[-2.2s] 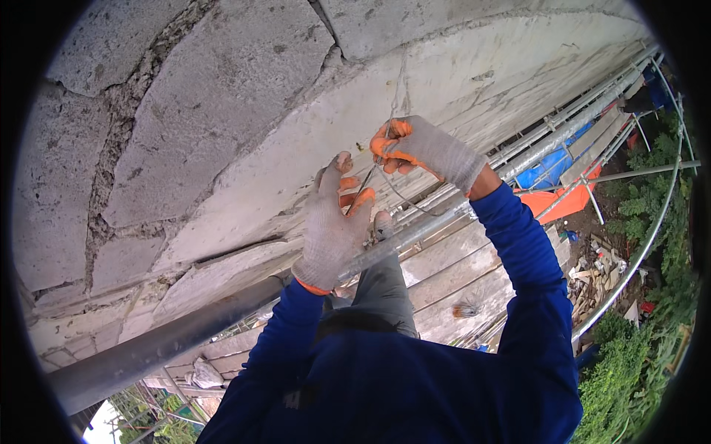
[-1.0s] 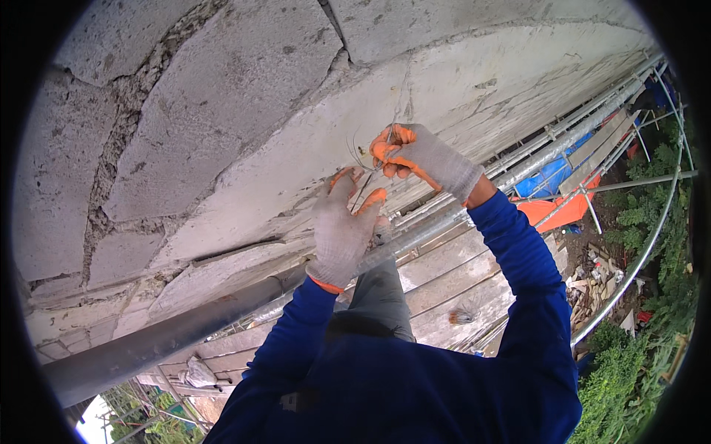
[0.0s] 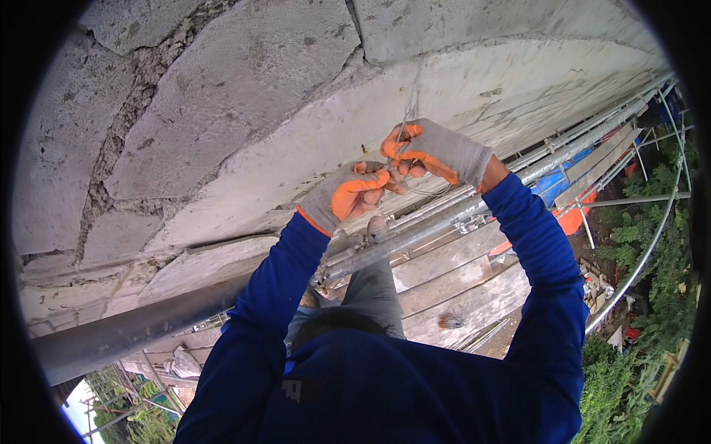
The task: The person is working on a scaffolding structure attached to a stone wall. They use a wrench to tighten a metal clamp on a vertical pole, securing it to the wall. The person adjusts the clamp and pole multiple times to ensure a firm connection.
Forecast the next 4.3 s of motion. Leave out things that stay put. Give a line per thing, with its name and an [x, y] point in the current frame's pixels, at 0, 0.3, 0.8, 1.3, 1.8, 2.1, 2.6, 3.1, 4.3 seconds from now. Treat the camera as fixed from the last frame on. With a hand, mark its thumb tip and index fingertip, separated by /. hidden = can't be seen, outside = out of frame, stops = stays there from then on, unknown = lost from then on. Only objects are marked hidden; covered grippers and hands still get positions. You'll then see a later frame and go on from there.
twisted metal tie wire: [391, 166] [390, 166] [386, 161] [384, 156] [371, 161] [365, 169] [378, 156] [364, 147] [358, 146]
left hand: [383, 170]/[397, 178] [381, 172]/[394, 181] [392, 195]/[377, 162] [397, 188]/[376, 163] [348, 156]/[357, 162] [356, 156]/[371, 168] [363, 157]/[379, 156] [364, 149]/[389, 154] [364, 151]/[368, 149]
right hand: [392, 153]/[387, 152] [394, 150]/[389, 151] [392, 156]/[390, 158] [416, 128]/[432, 126] [419, 174]/[408, 163] [357, 165]/[353, 149] [420, 154]/[418, 133] [361, 146]/[378, 145] [360, 127]/[361, 117]

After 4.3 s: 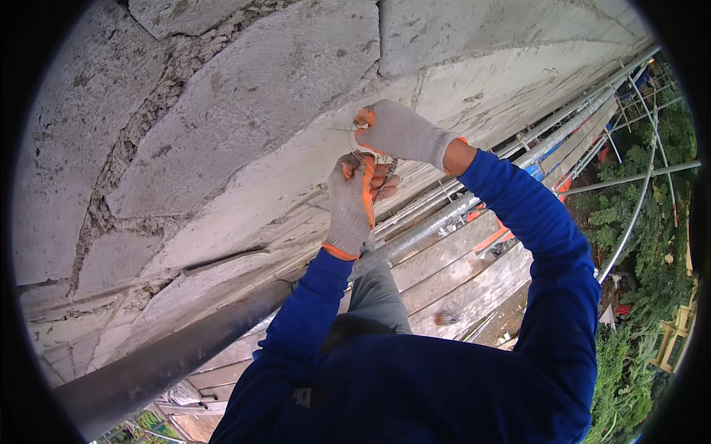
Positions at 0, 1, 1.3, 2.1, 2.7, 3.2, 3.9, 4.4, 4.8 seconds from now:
twisted metal tie wire: [362, 154] [394, 167] [400, 166] [387, 164] [373, 175] [394, 167] [391, 163] [392, 166] [379, 177]
left hand: [371, 158]/[372, 157] [397, 168]/[402, 181] [394, 160]/[399, 176] [383, 168]/[388, 174] [388, 164]/[391, 179] [384, 156]/[394, 175] [383, 158]/[390, 175] [383, 181]/[383, 178] [393, 177]/[389, 170]
right hand: [363, 135]/[361, 126] [429, 166]/[430, 157] [430, 160]/[426, 162] [411, 183]/[408, 159] [341, 152]/[343, 151] [420, 203]/[404, 204] [382, 166]/[370, 157] [417, 181]/[417, 173] [398, 157]/[399, 154]

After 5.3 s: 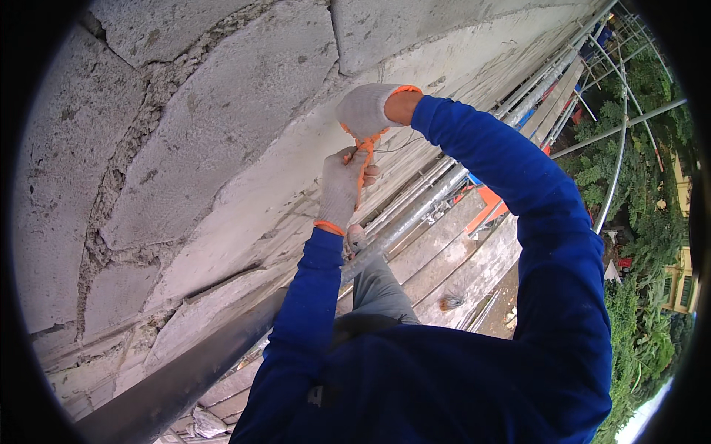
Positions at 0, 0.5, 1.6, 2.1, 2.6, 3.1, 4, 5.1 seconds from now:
twisted metal tie wire: [361, 150] [371, 150] [366, 157] [370, 156] [375, 159] [373, 151] [369, 170] [369, 159]
left hand: [362, 150]/[365, 150] [365, 151]/[367, 149] [363, 138]/[369, 154] [362, 141]/[371, 155] [362, 148]/[374, 160] [370, 162]/[372, 161] [363, 181]/[365, 187] [365, 175]/[364, 168]
right hand: [364, 135]/[370, 130] [376, 140]/[363, 125] [401, 171]/[396, 166] [394, 123]/[367, 121] [384, 150]/[376, 142] [390, 148]/[381, 130] [383, 161]/[364, 136] [383, 133]/[376, 129]

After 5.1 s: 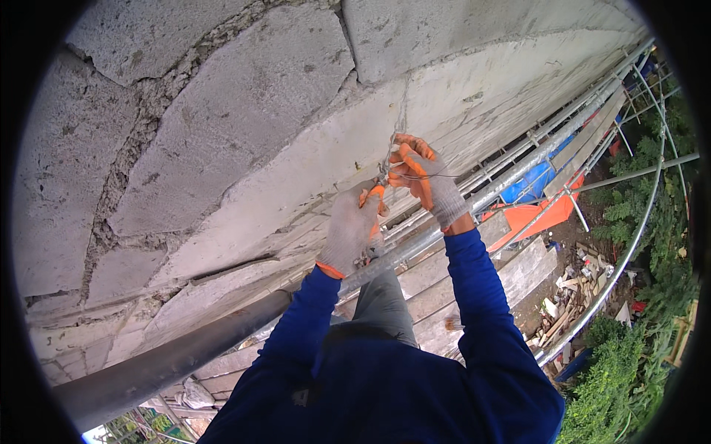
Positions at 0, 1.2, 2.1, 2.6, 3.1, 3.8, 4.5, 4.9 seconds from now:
left hand: [377, 191]/[379, 182] [388, 179]/[395, 181] [385, 174]/[393, 173] [390, 176]/[391, 183] [373, 185]/[385, 186] [377, 183]/[385, 188] [365, 184]/[379, 181] [381, 193]/[385, 182]
right hand: [403, 148]/[396, 143] [443, 166]/[427, 171] [405, 142]/[397, 149] [368, 122]/[361, 125] [435, 156]/[421, 147] [416, 172]/[402, 159] [385, 161]/[374, 159] [354, 176]/[360, 149]

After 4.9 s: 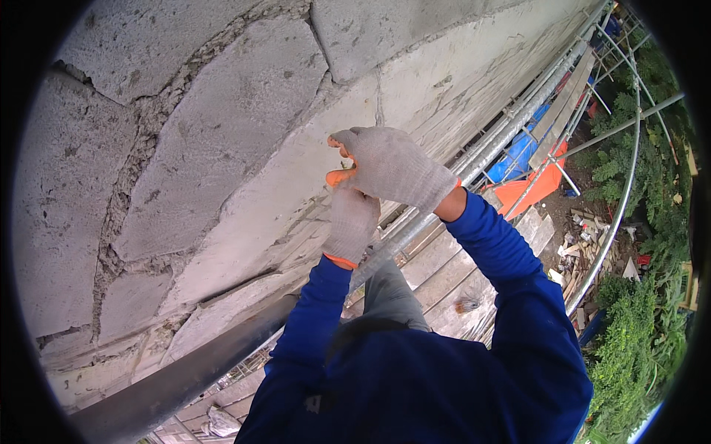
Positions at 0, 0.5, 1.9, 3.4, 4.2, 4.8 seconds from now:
twisted metal tie wire: [372, 165] [377, 167] [372, 160] [369, 163] [374, 145] [373, 148]
left hand: [372, 183]/[373, 173] [361, 174]/[369, 174] [375, 180]/[374, 170] [360, 158]/[382, 163] [374, 156]/[382, 164] [380, 154]/[372, 157]
right hand: [344, 168]/[346, 143] [405, 172]/[399, 166] [390, 152]/[388, 126] [417, 178]/[414, 164] [384, 128]/[364, 135] [379, 124]/[364, 127]

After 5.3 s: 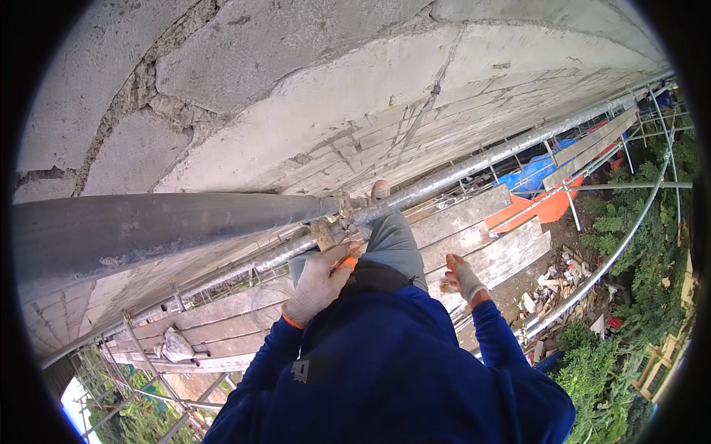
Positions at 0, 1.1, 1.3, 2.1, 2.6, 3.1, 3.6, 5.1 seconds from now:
steel combination wrench: hidden [432, 332] [460, 294] [427, 201] [432, 194] [446, 170] [510, 109] [512, 123]
left hand: [349, 265]/[354, 248] [345, 175]/[350, 164] [348, 172]/[351, 166] [358, 165]/[360, 162] [362, 161]/[363, 155] [364, 161]/[365, 156] [397, 119]/[401, 104] [412, 95]/[420, 103]
right hand: [447, 258]/[448, 259] [448, 367]/[443, 361] [451, 339]/[449, 331] [391, 199]/[390, 190] [409, 185]/[408, 172] [428, 159]/[423, 146] [488, 98]/[486, 88] [505, 109]/[493, 97]

